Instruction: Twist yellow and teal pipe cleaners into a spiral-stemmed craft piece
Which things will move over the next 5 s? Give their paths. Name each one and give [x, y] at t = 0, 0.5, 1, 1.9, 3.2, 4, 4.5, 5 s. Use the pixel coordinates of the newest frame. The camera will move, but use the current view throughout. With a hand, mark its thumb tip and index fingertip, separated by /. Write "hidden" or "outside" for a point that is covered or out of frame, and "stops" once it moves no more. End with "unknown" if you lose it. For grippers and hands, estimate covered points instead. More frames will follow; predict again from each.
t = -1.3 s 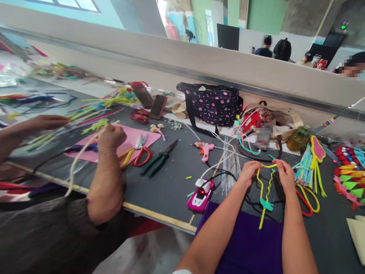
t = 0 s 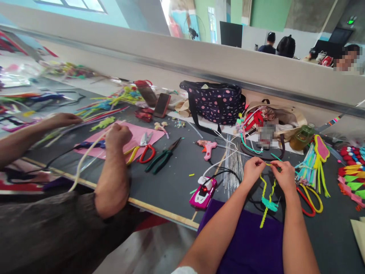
left hand: [263, 164]/[265, 166] [268, 167]/[267, 167] [272, 168]/[270, 168] [272, 169]/[270, 169] [270, 168]/[269, 169] [268, 164]/[267, 166] stops
right hand: [272, 165]/[270, 163] [277, 162]/[274, 161] [276, 159]/[278, 156] [267, 154]/[264, 152] [274, 161]/[273, 162] [278, 164]/[277, 164] [274, 170]/[274, 171] [271, 171]/[271, 172]

